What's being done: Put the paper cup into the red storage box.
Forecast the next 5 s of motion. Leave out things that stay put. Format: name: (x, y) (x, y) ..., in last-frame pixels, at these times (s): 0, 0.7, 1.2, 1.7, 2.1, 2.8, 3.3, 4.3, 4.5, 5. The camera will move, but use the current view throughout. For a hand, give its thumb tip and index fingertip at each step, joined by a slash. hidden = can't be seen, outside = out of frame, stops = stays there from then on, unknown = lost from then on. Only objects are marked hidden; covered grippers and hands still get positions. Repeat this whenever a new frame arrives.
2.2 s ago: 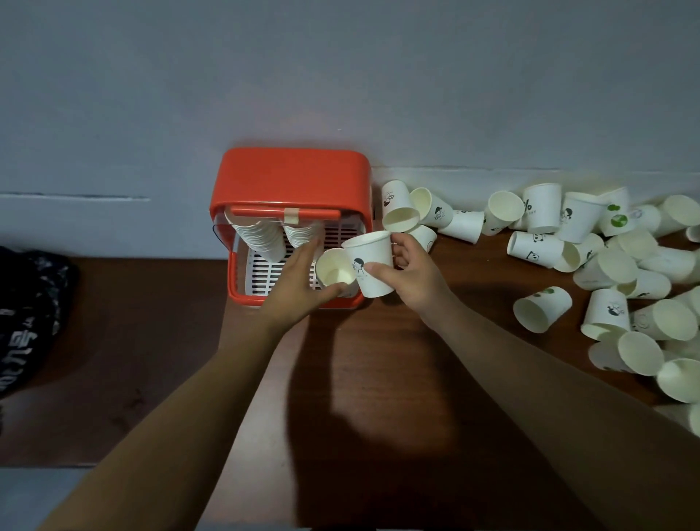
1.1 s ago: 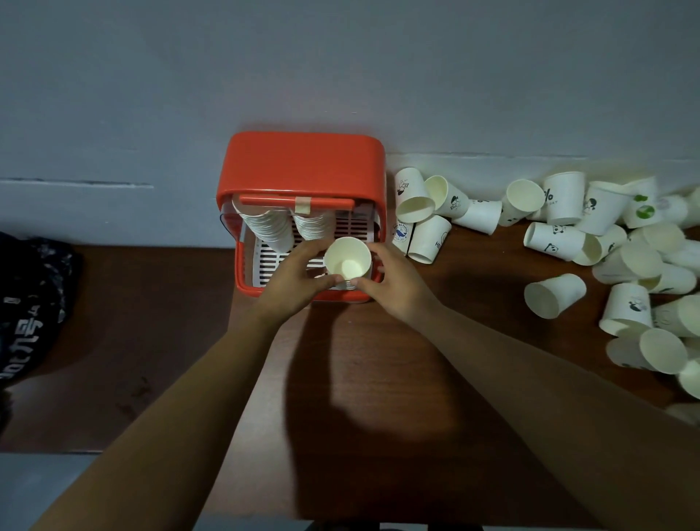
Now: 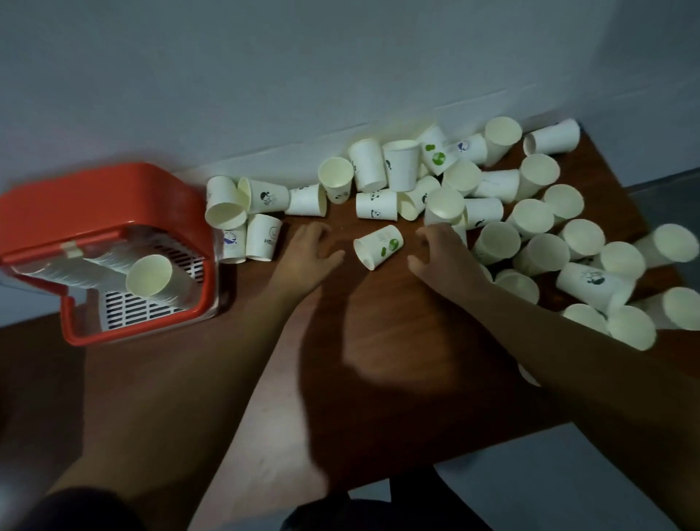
paper cup with green print: (378, 247) (375, 243) (243, 271) (75, 287) (146, 292) hidden hidden hidden hidden hidden
paper cup with green print: (445, 285) (453, 282) (322, 277) (183, 281) (172, 263) (155, 288) (143, 277) (146, 287) stops
white paper cup: (224, 203) (224, 203) (224, 203) (224, 203) (224, 203) (224, 203) (224, 203) (233, 201) (242, 208) (225, 230)
paper cup with panda print: (377, 205) (377, 205) (377, 205) (377, 205) (377, 205) (377, 205) (377, 205) (361, 211) (355, 221) (306, 234)
left hand: (344, 251)/(331, 230) (376, 257)/(351, 234) (238, 276)/(208, 256) (104, 294)/(68, 269) (166, 317)/(145, 271) (121, 305)/(124, 281) (154, 306)/(156, 289) (250, 220)/(241, 209) (249, 227)/(238, 204) (221, 252)/(198, 224)
right hand: (411, 256)/(422, 233) (450, 292)/(455, 258) (313, 291)/(322, 249) (171, 297)/(184, 250) (149, 280)/(179, 237) (154, 301)/(139, 267) (242, 283)/(242, 254) (358, 218)/(368, 197) (355, 236)/(363, 212) (299, 258)/(309, 224)

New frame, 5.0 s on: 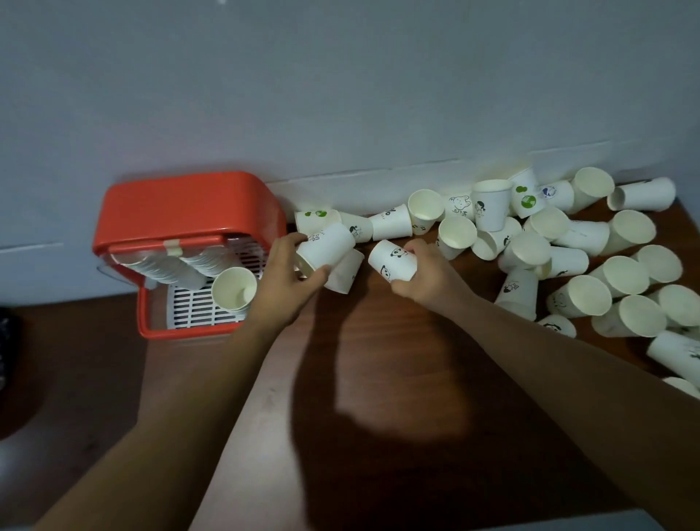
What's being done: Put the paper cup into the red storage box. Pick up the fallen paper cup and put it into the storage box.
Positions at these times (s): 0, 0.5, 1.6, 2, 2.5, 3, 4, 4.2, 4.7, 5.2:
white paper cup: (325, 247) (209, 291) hidden hidden hidden hidden hidden hidden hidden hidden
paper cup with panda print: (393, 262) (318, 276) (238, 295) (242, 281) (243, 255) (246, 244) hidden hidden hidden hidden
stack of paper cups: (241, 297) (241, 297) (241, 297) (247, 293) (247, 268) (252, 258) stops
left hand: (325, 270)/(305, 239) (217, 299)/(190, 264) (236, 318)/(231, 286) (233, 304)/(231, 277) (233, 287)/(230, 262) (235, 282)/(240, 256) (326, 378)/(325, 363) (438, 470)/(429, 446) outside (444, 527)/(444, 524)
right hand: (391, 286)/(403, 253) (318, 289)/(337, 263) (229, 317)/(234, 270) (231, 302)/(255, 277) (247, 287)/(255, 259) (250, 279)/(260, 251) (421, 386)/(444, 354) (554, 508)/(573, 468) outside outside

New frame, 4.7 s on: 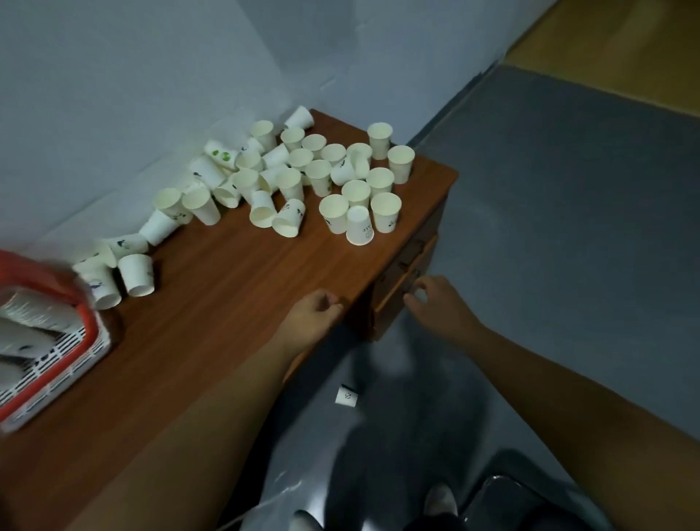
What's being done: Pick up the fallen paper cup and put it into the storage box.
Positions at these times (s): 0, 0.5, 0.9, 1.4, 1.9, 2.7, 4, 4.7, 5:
paper cup with panda print: (347, 396) (347, 396) (347, 396) (364, 388) (404, 325) (147, 237) (167, 213) (6, 325) outside
white paper cup with dark figure: (262, 208) (262, 208) (262, 208) (262, 208) (262, 208) (262, 208) (252, 220) (103, 263) (12, 330)
left hand: (340, 304)/(340, 307) (350, 381)/(351, 380) (340, 390)/(337, 394) (355, 386)/(357, 386) (400, 316)/(392, 312) (122, 217)/(124, 216) (159, 197)/(147, 211) outside outside
right hand: (404, 297)/(413, 302) (385, 361)/(394, 358) (364, 390)/(370, 379) (363, 401)/(367, 391) (396, 339)/(408, 324) (169, 239)/(185, 221) (262, 208)/(240, 204) (93, 268)/(85, 248) outside

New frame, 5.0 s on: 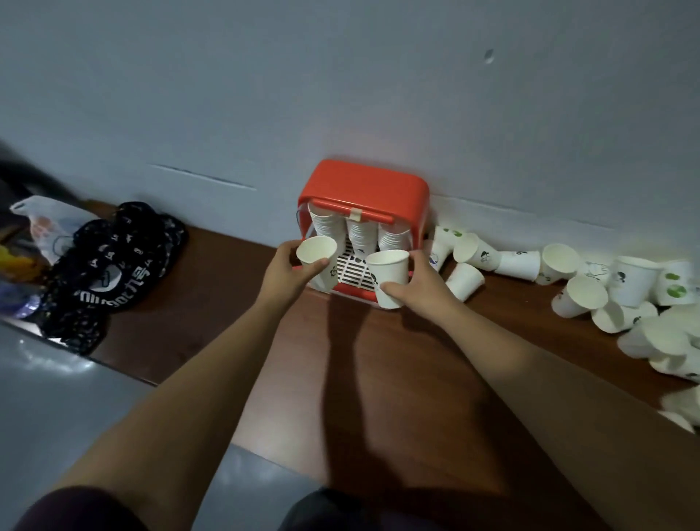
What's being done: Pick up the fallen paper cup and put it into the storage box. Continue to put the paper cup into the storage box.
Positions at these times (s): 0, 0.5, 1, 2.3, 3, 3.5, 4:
white paper cup with dark figure: (388, 277) (360, 264) (340, 252) (314, 258) stops
paper cup with HELLO lettering: (464, 282) (464, 282) (464, 282) (464, 282) (464, 282) (469, 284) (467, 305)
paper cup with percent logo: (518, 265) (518, 265) (518, 265) (518, 265) (518, 265) (518, 265) (508, 277)
left hand: (327, 260)/(308, 247) (321, 255)/(306, 238) (324, 271)/(314, 247) (309, 271)/(309, 244) (420, 299)/(422, 300) (480, 294)/(459, 272) (473, 320)/(458, 285)
right hand: (381, 284)/(402, 256) (351, 273)/(372, 247) (333, 264)/(352, 236) (318, 271)/(327, 246) (478, 297)/(485, 285) (531, 285)/(539, 257) (533, 293)/(527, 273)

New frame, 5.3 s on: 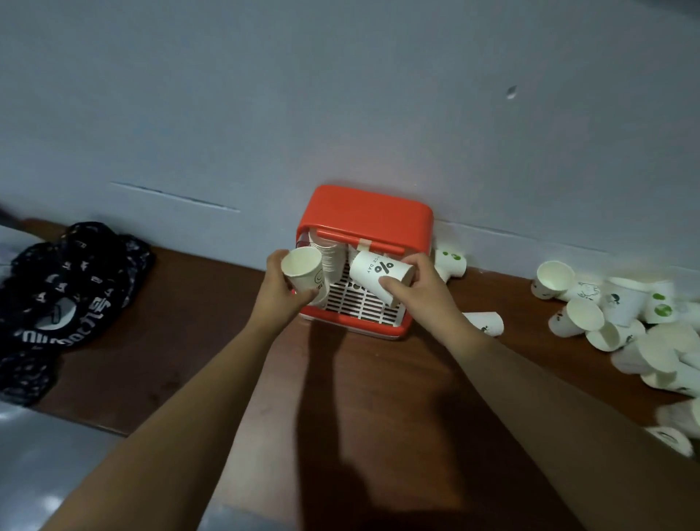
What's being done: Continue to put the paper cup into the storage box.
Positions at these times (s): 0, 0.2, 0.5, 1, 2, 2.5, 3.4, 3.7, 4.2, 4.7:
paper cup with HELLO lettering: (304, 270) (307, 274) (315, 275) (309, 290) hidden hidden hidden hidden hidden hidden
paper cup with percent logo: (381, 275) (371, 274) (353, 273) (332, 284) (315, 286) (316, 288) (316, 288) (316, 288) hidden hidden
paper cup with blue logo: (441, 274) (441, 274) (441, 274) (441, 274) (441, 274) (441, 274) (463, 312) (457, 314) (331, 279) (316, 282)
white paper cup with dark figure: (483, 324) (483, 324) (483, 324) (483, 324) (483, 324) (483, 324) (486, 328) (498, 331) (392, 295) (359, 292)
left hand: (317, 293)/(294, 257) (313, 291)/(299, 261) (322, 293)/(307, 263) (309, 307)/(304, 276) (309, 297)/(308, 287) (457, 318)/(456, 307) (470, 312)/(454, 291) (463, 317)/(449, 284) (337, 293)/(315, 259) (318, 298)/(303, 265)
right hand: (382, 278)/(398, 265) (370, 276)/(385, 260) (350, 280)/(367, 256) (324, 296)/(344, 263) (362, 316)/(371, 299) (512, 310)/(517, 292) (484, 341)/(486, 314) (493, 337)/(503, 311) (386, 303)/(400, 266) (353, 298)/(370, 268)

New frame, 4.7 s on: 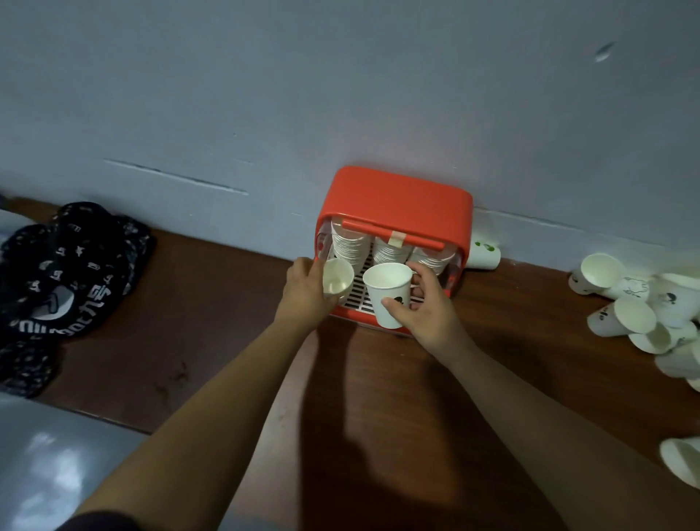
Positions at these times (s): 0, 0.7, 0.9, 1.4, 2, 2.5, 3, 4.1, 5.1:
white paper cup with dark figure: (389, 292) (337, 265) (336, 272) (338, 283) (338, 283) (338, 283) (338, 283) (338, 283) hidden
paper cup with panda print: (682, 460) (682, 460) (682, 460) (682, 460) (682, 460) (682, 460) (684, 446) (539, 354) (337, 279)
white paper cup with dark figure: hidden hidden hidden hidden hidden outside outside outside (383, 277)
left hand: (339, 296)/(322, 258) (330, 283)/(324, 251) (331, 289)/(325, 258) (321, 291)/(316, 268) (529, 346)/(510, 324) outside outside/(698, 437) (587, 382)/(531, 348) (345, 303)/(331, 261)
right hand: (384, 302)/(404, 266) (328, 287)/(342, 252) (326, 293)/(339, 258) (354, 300)/(369, 273) (661, 400)/(672, 368) outside outside (697, 435)/outside (380, 290)/(397, 244)

